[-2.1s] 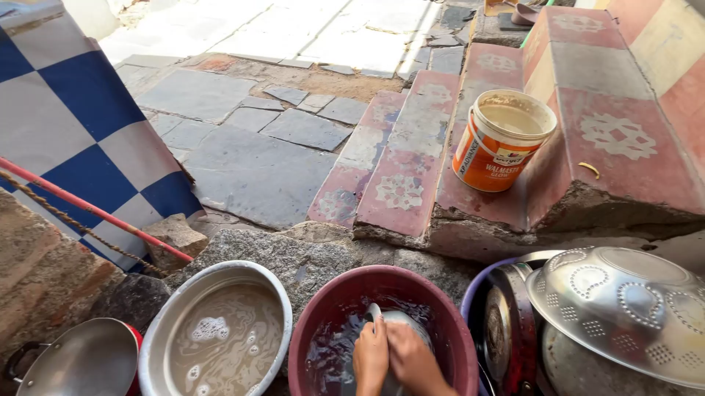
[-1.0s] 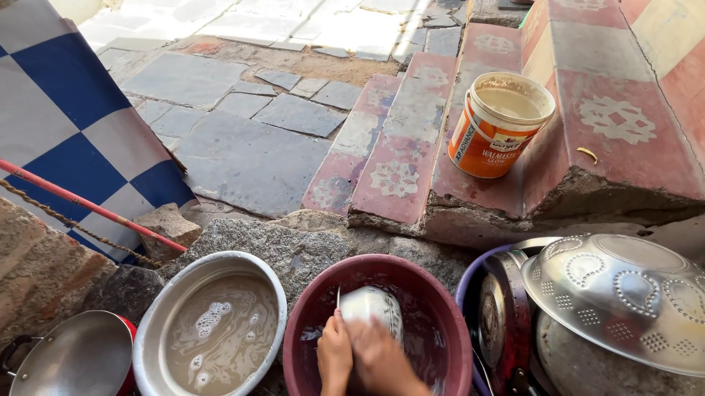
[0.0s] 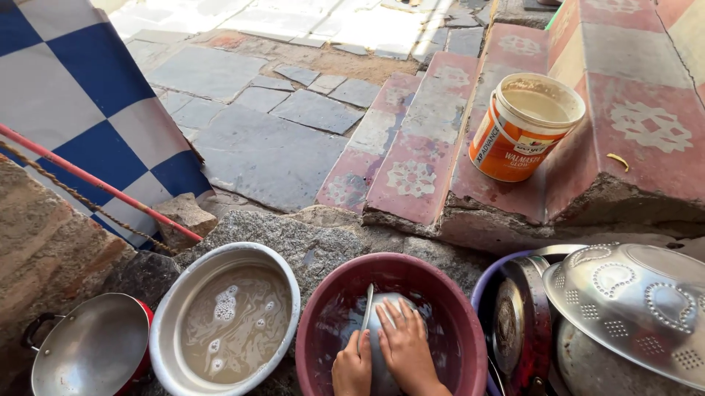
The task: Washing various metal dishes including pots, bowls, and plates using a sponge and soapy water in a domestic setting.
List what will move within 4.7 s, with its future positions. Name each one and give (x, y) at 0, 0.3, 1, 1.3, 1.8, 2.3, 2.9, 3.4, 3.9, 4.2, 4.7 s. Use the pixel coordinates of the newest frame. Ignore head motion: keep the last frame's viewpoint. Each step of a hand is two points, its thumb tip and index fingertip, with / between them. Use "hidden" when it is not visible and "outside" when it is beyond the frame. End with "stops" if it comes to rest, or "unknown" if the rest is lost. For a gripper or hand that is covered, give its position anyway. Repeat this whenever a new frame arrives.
round aluminium pot with blackened base: (392, 335) (391, 345) (375, 341) (368, 343) (377, 336) (399, 362) (392, 338) (392, 337) (401, 330) (393, 332) (401, 319)
left hand: (365, 333)/(362, 332) (363, 329)/(371, 337) (418, 364)/(402, 351) (423, 369)/(405, 347) (411, 376)/(403, 358) (382, 327)/(372, 321) (334, 331)/(347, 327) (334, 350)/(345, 335) (329, 348)/(359, 331) (333, 338)/(351, 327) (336, 325)/(339, 311)
right hand: (379, 332)/(379, 307) (371, 324)/(370, 305) (408, 295)/(399, 295) (414, 343)/(412, 318) (430, 379)/(432, 379) (431, 388)/(435, 384) (441, 385)/(441, 380) (468, 337)/(449, 320) (459, 330)/(456, 289) (454, 320)/(453, 293) (466, 319)/(462, 275)

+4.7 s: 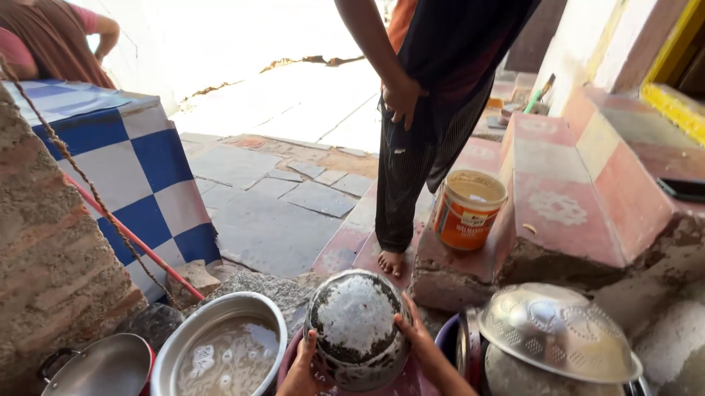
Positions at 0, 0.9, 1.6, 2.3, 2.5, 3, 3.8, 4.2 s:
round aluminium pot with blackened base: (358, 328) (364, 357) (363, 364) (365, 352) (372, 342) (373, 340) (540, 289) (636, 342)
left hand: (309, 333)/(314, 331) (322, 359)/(327, 366) (325, 362)/(323, 369) (323, 358)/(325, 355) (327, 346)/(329, 338) (317, 341)/(329, 337) (472, 250)/(467, 246) (598, 300)/(563, 274)
right hand: (397, 314)/(402, 294) (401, 340)/(404, 332) (399, 345)/(404, 334) (412, 343)/(408, 334) (431, 336)/(424, 332) (434, 337)/(421, 337) (628, 344)/(603, 313) outside/(677, 377)

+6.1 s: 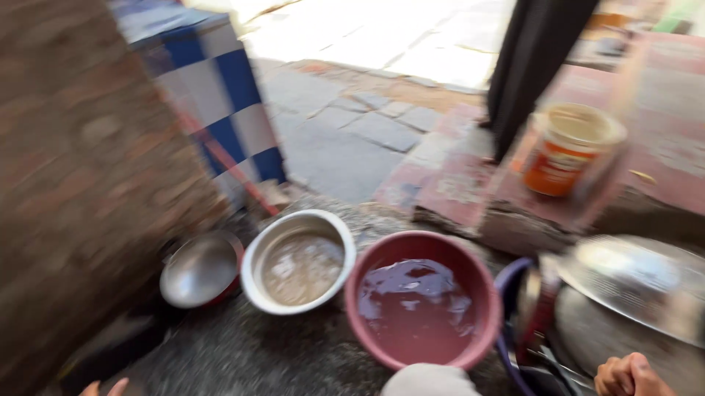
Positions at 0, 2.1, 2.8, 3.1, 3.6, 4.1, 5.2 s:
steel plate with scalloped rim: hidden (256, 285) (270, 270) (246, 241) (249, 229) (257, 224) (295, 250)
yellow sponge: hidden (205, 343) (205, 343) (205, 343) (205, 343) (205, 343) (196, 298)
left hand: (94, 374)/(68, 367) (248, 314)/(225, 283) (257, 271)/(245, 278) (254, 256)/(258, 250) (258, 254)/(266, 248) (247, 308)/(247, 301) (246, 314)/(228, 302)
right hand: (636, 363)/(627, 392) (375, 204)/(372, 212) (282, 260)/(281, 258) (359, 174)/(353, 175) (272, 231)/(272, 229) (277, 225)/(260, 201) (311, 230)/(309, 226)

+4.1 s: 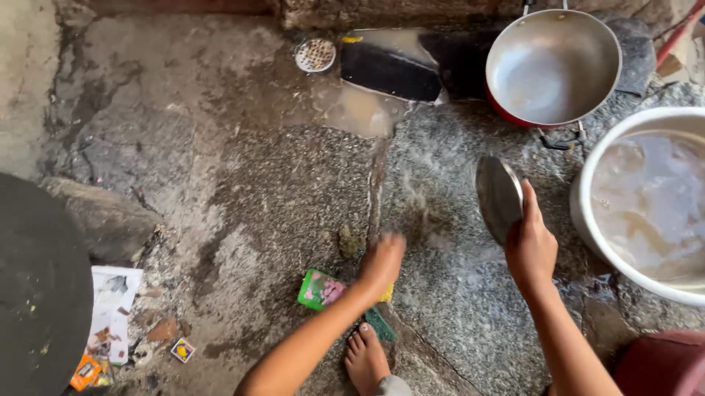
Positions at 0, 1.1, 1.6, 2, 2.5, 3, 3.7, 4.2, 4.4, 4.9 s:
steel plate with scalloped rim: (499, 200) (498, 247) (503, 231) (493, 214) (508, 204) (506, 228) (459, 218) (463, 200) (458, 204) (454, 203)
yellow sponge: (386, 291) (389, 234) (343, 254) (329, 276) (312, 289) (438, 178) (493, 173) (505, 158) (508, 170) (491, 169)
left hand: (402, 252)/(404, 243) (399, 258)/(390, 233) (352, 268)/(339, 252) (341, 286)/(324, 276) (323, 293)/(313, 288) (419, 186)/(415, 164) (476, 205)/(483, 195) (482, 181)/(497, 166) (487, 199)/(500, 181) (482, 193)/(490, 171)
right hand: (521, 222)/(532, 182) (543, 251)/(540, 239) (548, 247)/(540, 236) (548, 224)/(534, 216) (509, 235)/(496, 226) (565, 225)/(558, 214) (513, 211)/(496, 205) (524, 194)/(503, 189) (519, 196)/(499, 190) (512, 195)/(494, 191)

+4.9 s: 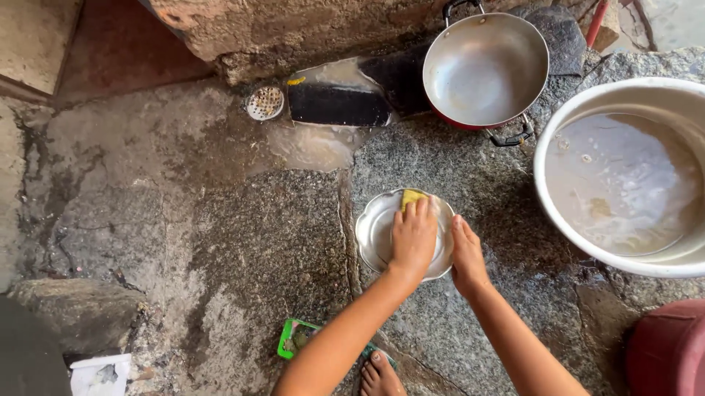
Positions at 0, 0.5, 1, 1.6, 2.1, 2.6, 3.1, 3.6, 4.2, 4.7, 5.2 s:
steel plate with scalloped rim: (405, 234) (416, 224) (445, 197) (502, 169) (461, 193) (452, 200) (457, 193) (419, 204) (395, 227) (404, 234) (431, 224)
yellow sponge: (414, 202) (443, 241) (405, 206) (504, 235) (439, 259) (479, 269) (454, 269) (466, 263) (441, 222) (460, 242) (504, 208)
left hand: (428, 220)/(431, 198) (433, 267)/(450, 254) (408, 223)/(409, 200) (457, 248)/(502, 241) (420, 274)/(454, 274) (441, 280)/(474, 279) (436, 285)/(466, 282) (450, 283)/(477, 284) (433, 258)/(461, 249) (441, 262)/(465, 243) (486, 248)/(526, 215)
right hand: (458, 218)/(442, 215) (471, 208)/(453, 210) (508, 180)/(490, 181) (612, 163)/(586, 156) (544, 188)/(521, 181) (546, 198)/(527, 187) (544, 181)/(518, 184) (501, 193)/(475, 194) (479, 210)/(443, 207) (501, 212)/(445, 210) (548, 182)/(492, 181)

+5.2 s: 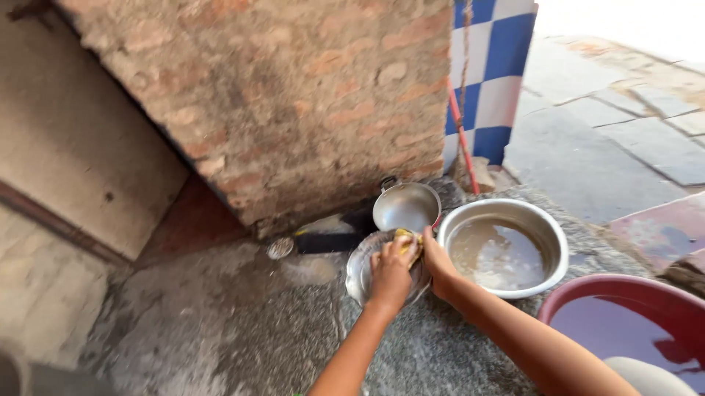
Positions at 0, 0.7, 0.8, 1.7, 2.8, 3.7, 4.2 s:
steel plate with scalloped rim: (386, 270) (393, 277) (393, 279) (395, 270) (375, 258) (383, 256) (383, 257)
yellow sponge: (407, 243) (411, 247) (404, 243) (411, 235) (373, 224) (394, 226) (388, 219)
left hand: (406, 264)/(418, 244) (417, 256)/(421, 243) (416, 253)/(414, 240) (409, 254)/(418, 236) (381, 245)/(388, 222) (386, 245)/(397, 227) (389, 239)/(395, 221)
right hand: (430, 230)/(411, 239) (434, 242)/(422, 247) (432, 247)/(423, 247) (430, 239)/(421, 239) (403, 266)/(405, 238) (400, 270)/(404, 247) (404, 273)/(406, 243)

